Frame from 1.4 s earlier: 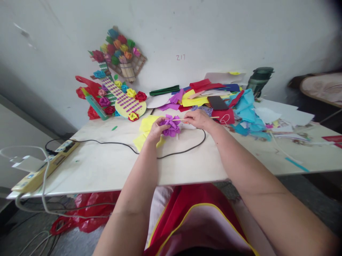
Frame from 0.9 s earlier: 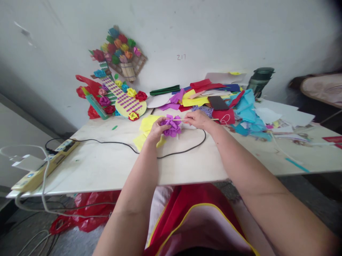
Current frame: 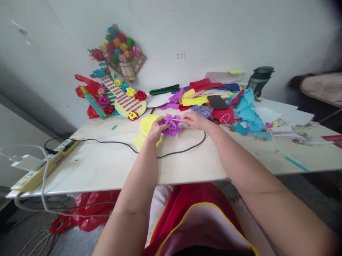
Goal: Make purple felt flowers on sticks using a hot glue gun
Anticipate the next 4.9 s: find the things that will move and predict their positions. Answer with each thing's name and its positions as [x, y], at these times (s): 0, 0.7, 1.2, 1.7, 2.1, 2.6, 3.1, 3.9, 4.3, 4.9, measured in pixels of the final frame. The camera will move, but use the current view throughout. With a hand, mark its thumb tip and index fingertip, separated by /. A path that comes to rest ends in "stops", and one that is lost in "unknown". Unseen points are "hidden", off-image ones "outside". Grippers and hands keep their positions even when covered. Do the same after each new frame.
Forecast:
purple flower: [172, 125] [171, 125] [171, 125] [171, 125] [172, 125] [170, 124] [171, 122] [173, 123] [175, 127] [167, 120]
left hand: [171, 126]/[168, 120] [171, 126]/[168, 120] [170, 126]/[168, 120] [171, 126]/[168, 121] [172, 127]/[169, 121] [169, 125]/[166, 118] [168, 123]/[162, 114] [170, 119]/[166, 112] [169, 120]/[168, 122] [160, 116]/[160, 117]
right hand: [182, 121]/[186, 124] [186, 119]/[187, 122] [186, 118]/[187, 121] [184, 118]/[186, 121] [184, 119]/[186, 121] [188, 117]/[189, 120] [180, 119]/[183, 121] [182, 117]/[186, 120] [182, 118]/[187, 120] [180, 119]/[186, 124]

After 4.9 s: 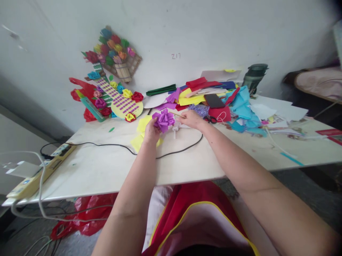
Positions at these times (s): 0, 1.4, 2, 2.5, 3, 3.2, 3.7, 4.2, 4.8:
purple flower: [164, 121] [173, 127] [170, 127] [168, 126] [166, 126] [167, 125] [168, 127] stops
left hand: [157, 117]/[158, 118] [164, 117]/[166, 116] [168, 121]/[166, 122] unknown
right hand: [177, 119]/[183, 124] [178, 117]/[182, 121] [176, 116]/[176, 115] [175, 115]/[174, 118] [174, 120]/[169, 114] [174, 120]/[169, 114] [175, 119]/[168, 115] [174, 120]/[167, 116] [174, 121]/[165, 118]

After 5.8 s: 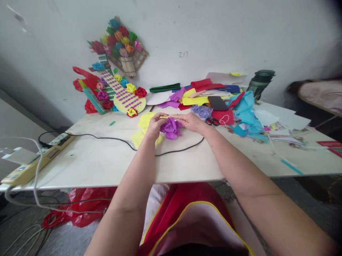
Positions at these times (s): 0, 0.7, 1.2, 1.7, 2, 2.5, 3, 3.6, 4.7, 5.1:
left hand: [168, 121]/[167, 117] [168, 120]/[166, 116] [167, 120]/[164, 117] [169, 121]/[169, 122] [171, 122]/[170, 124] [170, 121]/[169, 124] [171, 122]/[170, 125] [173, 122]/[170, 125] [172, 121]/[168, 126] [175, 121]/[170, 126]

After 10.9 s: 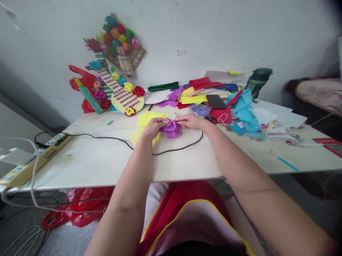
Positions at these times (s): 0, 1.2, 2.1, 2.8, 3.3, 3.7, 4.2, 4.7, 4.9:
purple flower: [172, 129] [170, 128] [170, 125] [170, 125] [171, 124] [172, 125] [171, 124] [167, 120] [164, 119]
thin wooden stick: [180, 121] [180, 120] [181, 119] [180, 119] [181, 118] [181, 119] [181, 118] [180, 114] [177, 109]
left hand: [171, 124]/[169, 123] [169, 123]/[170, 120] [169, 119]/[169, 120] [168, 121]/[167, 123] [170, 118]/[169, 121] [174, 124]/[170, 119] [170, 119]/[169, 120] [165, 112]/[163, 118] [160, 110]/[159, 118]
right hand: [178, 124]/[171, 123] [178, 123]/[172, 122] [177, 121]/[171, 120] [177, 121]/[171, 120] [177, 121]/[172, 119] [177, 121]/[171, 119] [177, 120]/[171, 119] [179, 114]/[178, 115] [183, 121]/[181, 121]

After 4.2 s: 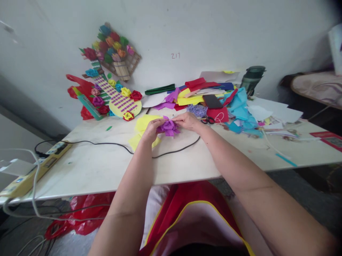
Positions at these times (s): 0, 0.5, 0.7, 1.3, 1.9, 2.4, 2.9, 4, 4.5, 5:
purple flower: [168, 127] [165, 123] [161, 121] [158, 119] [160, 120] [161, 120] [162, 121] [162, 122] [162, 120] [157, 119]
thin wooden stick: [178, 120] [177, 116] [173, 111] [166, 108] [166, 110] [166, 111] hidden hidden hidden [164, 107]
white hot glue gun: hidden [180, 125] [178, 124] [180, 122] [184, 109] [182, 110] [180, 111] [178, 112] [182, 108] hidden
left hand: [167, 122]/[167, 122] [161, 115]/[160, 121] [157, 113]/[156, 121] [152, 111]/[151, 122] [154, 112]/[154, 122] [156, 111]/[156, 122] [157, 112]/[157, 122] [156, 111]/[158, 120] [155, 111]/[157, 119] [150, 111]/[151, 118]
right hand: [174, 122]/[169, 121] [176, 116]/[175, 118] [180, 123]/[179, 122] [181, 125]/[183, 122] [183, 120]/[188, 119] [178, 120]/[180, 117] [178, 120]/[177, 115] stops

